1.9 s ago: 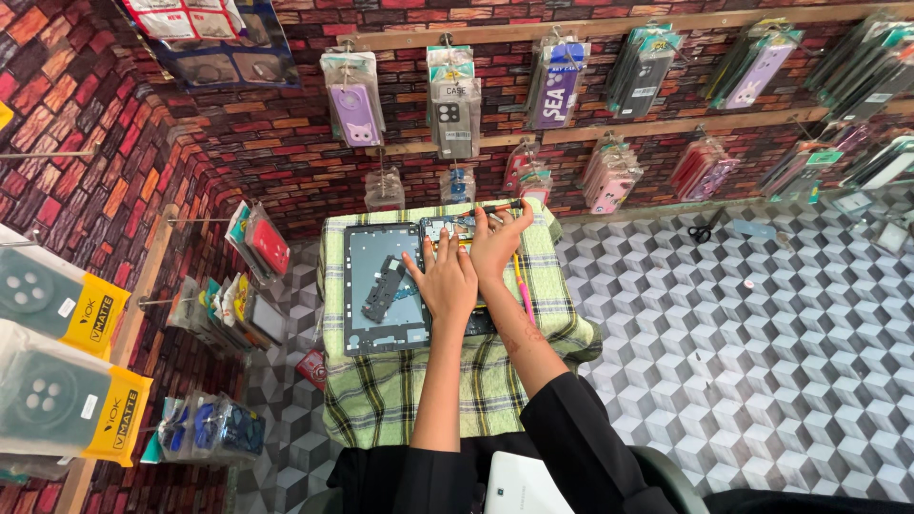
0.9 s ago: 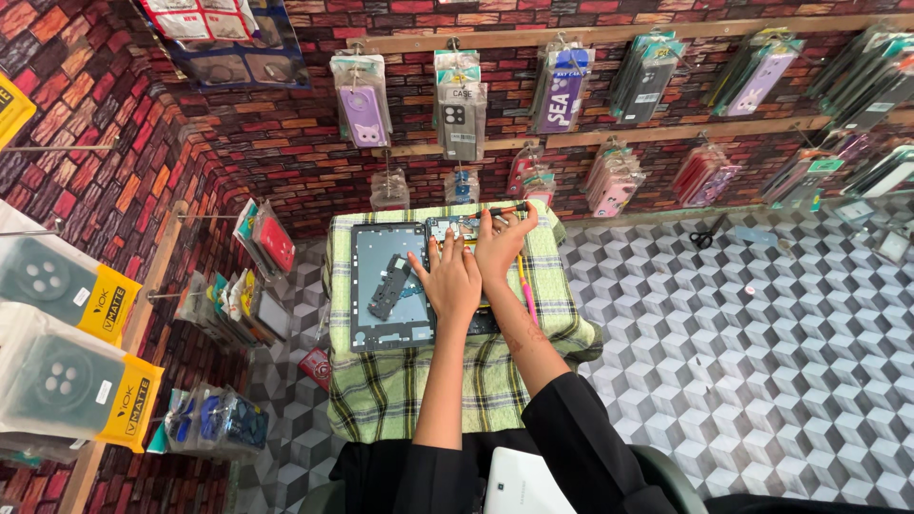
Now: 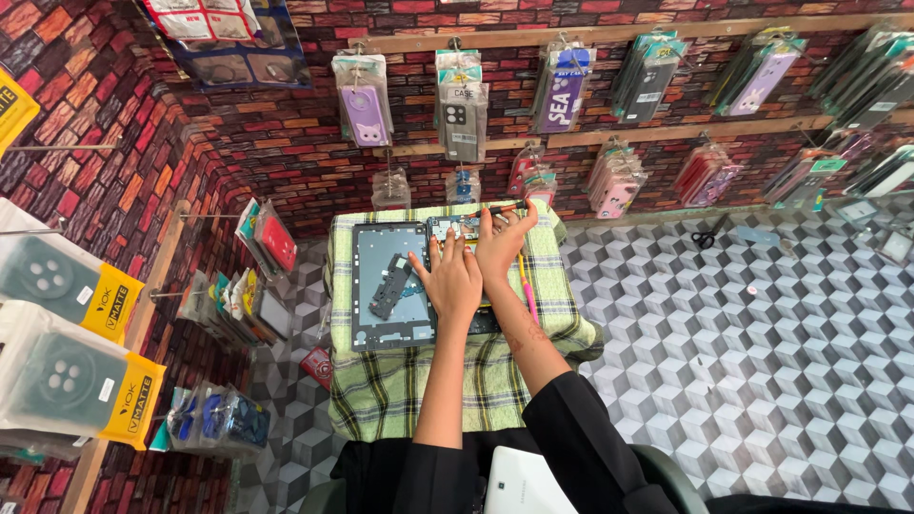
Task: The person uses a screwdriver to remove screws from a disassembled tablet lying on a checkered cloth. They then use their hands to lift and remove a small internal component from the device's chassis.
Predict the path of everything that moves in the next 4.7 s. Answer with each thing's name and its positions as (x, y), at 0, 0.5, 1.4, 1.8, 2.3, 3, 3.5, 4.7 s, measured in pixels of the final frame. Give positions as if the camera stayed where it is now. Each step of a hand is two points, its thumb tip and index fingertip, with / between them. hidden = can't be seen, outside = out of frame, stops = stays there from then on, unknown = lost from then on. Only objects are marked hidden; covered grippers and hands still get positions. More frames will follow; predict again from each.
small orange and black screwdriver: (501, 211) (502, 212) (496, 209) (486, 204) (450, 188) (471, 191) (465, 190) (469, 184)
right hand: (485, 212)/(527, 199) (485, 213)/(527, 199) (482, 212)/(523, 196) (475, 210)/(506, 184) (455, 199)/(448, 169) (469, 199)/(480, 173) (463, 203)/(471, 180) (463, 190)/(471, 166)

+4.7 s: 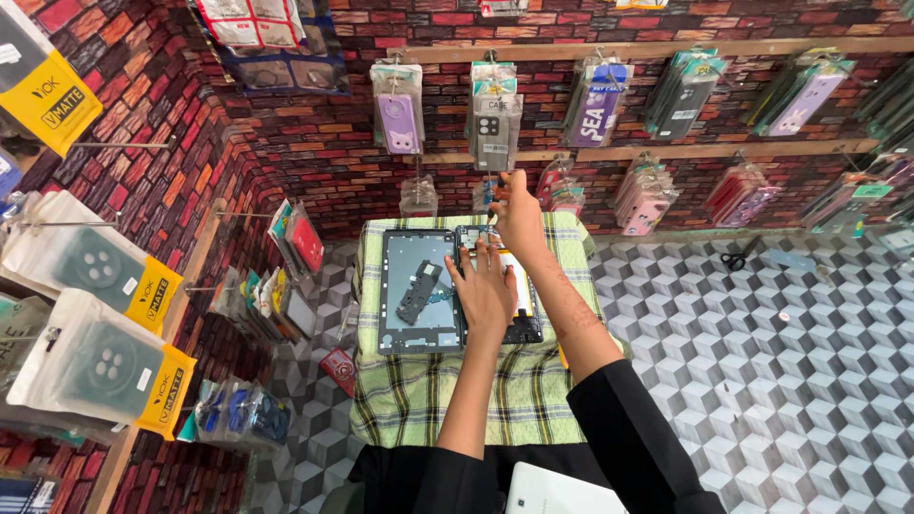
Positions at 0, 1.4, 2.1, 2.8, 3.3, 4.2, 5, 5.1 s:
small orange and black screwdriver: (501, 194) (495, 196) (468, 218) (460, 226) (461, 228) (483, 216) (546, 201) (548, 200)
right hand: (494, 201)/(504, 176) (491, 201)/(496, 179) (460, 237)/(474, 198) (455, 248)/(463, 207) (455, 247)/(468, 206) (472, 232)/(499, 193) (530, 209)/(569, 181) (534, 209)/(574, 184)

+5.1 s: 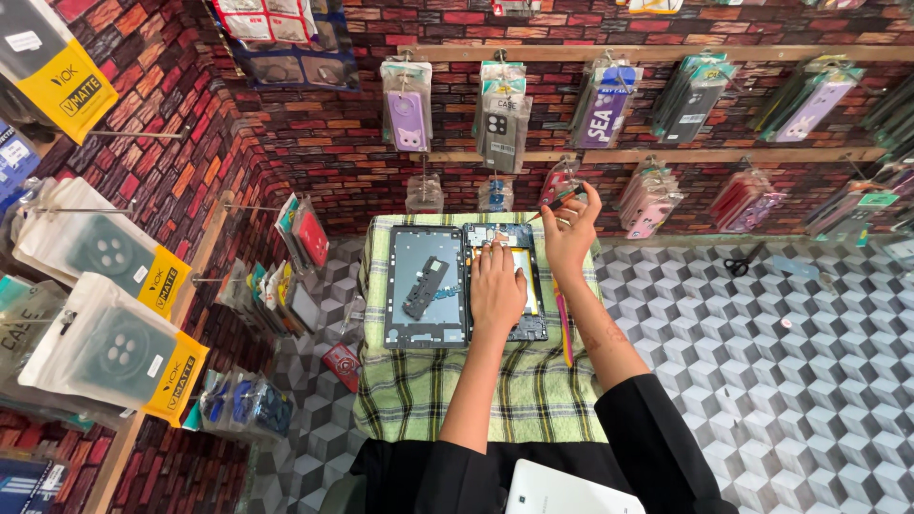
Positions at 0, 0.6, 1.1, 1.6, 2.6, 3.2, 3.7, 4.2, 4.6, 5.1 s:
small orange and black screwdriver: (558, 200) (569, 209) (574, 210) (575, 213) (571, 211) (571, 211) (571, 213) (555, 216) (547, 198) (547, 196)
right hand: (544, 209)/(585, 184) (554, 213)/(597, 195) (559, 216)/(601, 197) (561, 217)/(602, 197) (556, 217)/(600, 198) (556, 217)/(599, 198) (555, 218)/(599, 198) (542, 222)/(571, 200) (534, 203)/(552, 176) (538, 200)/(553, 183)

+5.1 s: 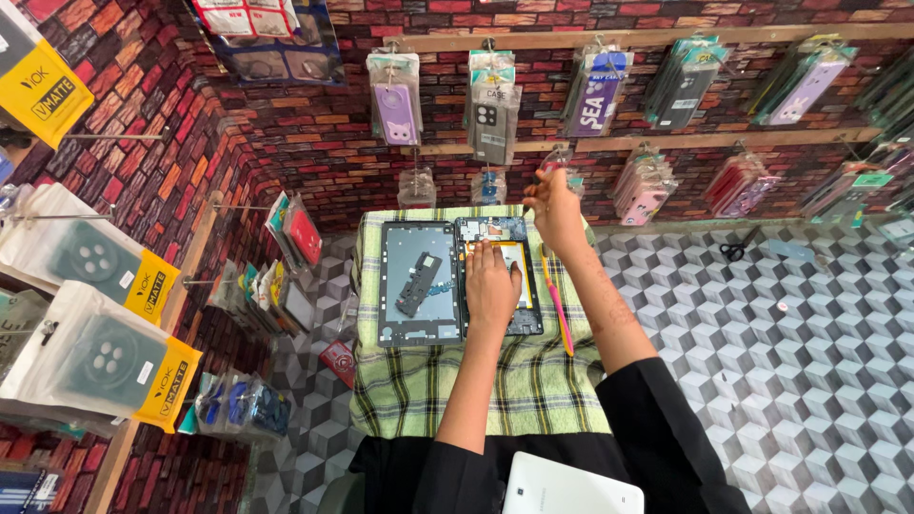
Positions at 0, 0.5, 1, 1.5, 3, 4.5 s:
small orange and black screwdriver: (537, 188) (528, 194) (528, 190) (536, 186) (542, 186) (469, 234)
right hand: (528, 193)/(543, 176) (517, 205)/(532, 179) (521, 198)/(536, 178) (524, 194)/(541, 173) (536, 195)/(554, 177) (468, 248)/(482, 218)

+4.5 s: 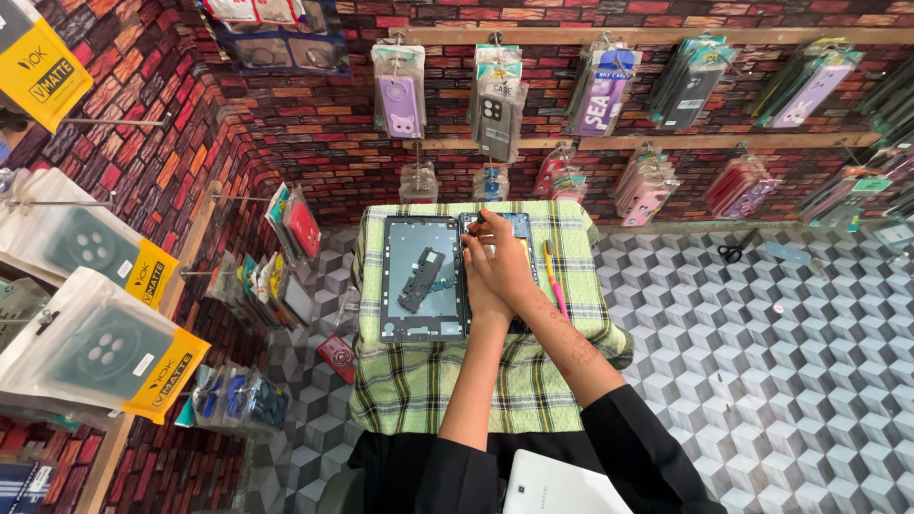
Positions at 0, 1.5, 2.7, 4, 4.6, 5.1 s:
small orange and black screwdriver: (473, 228) (562, 219) stops
right hand: (471, 242)/(487, 213) (555, 216)/(585, 209) stops

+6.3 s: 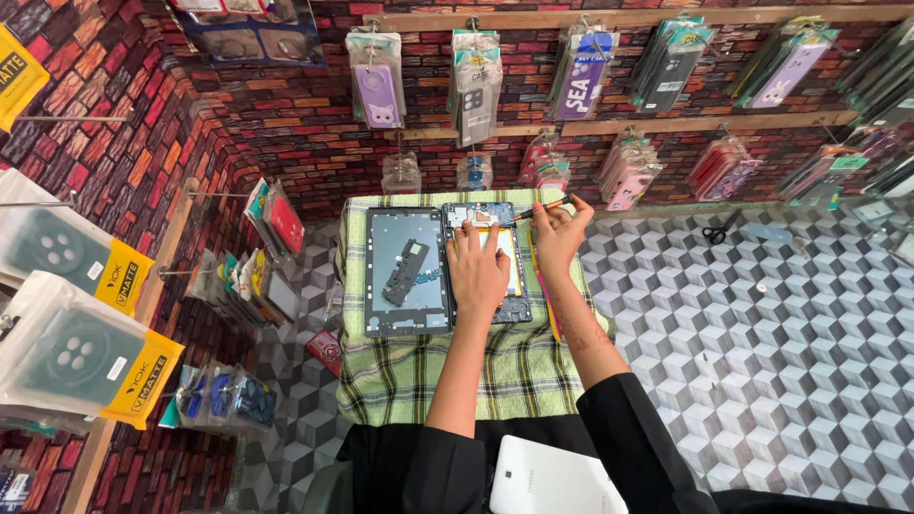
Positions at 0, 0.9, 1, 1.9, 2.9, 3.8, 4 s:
small orange and black screwdriver: (544, 208) (527, 205) (526, 205) (529, 206) (512, 206) (519, 198) (511, 198)
right hand: (538, 206)/(568, 197) (519, 214)/(546, 193) (519, 213)/(547, 193) (521, 213)/(548, 193) (511, 215)/(527, 190) (516, 209)/(538, 182) (509, 208)/(521, 180)

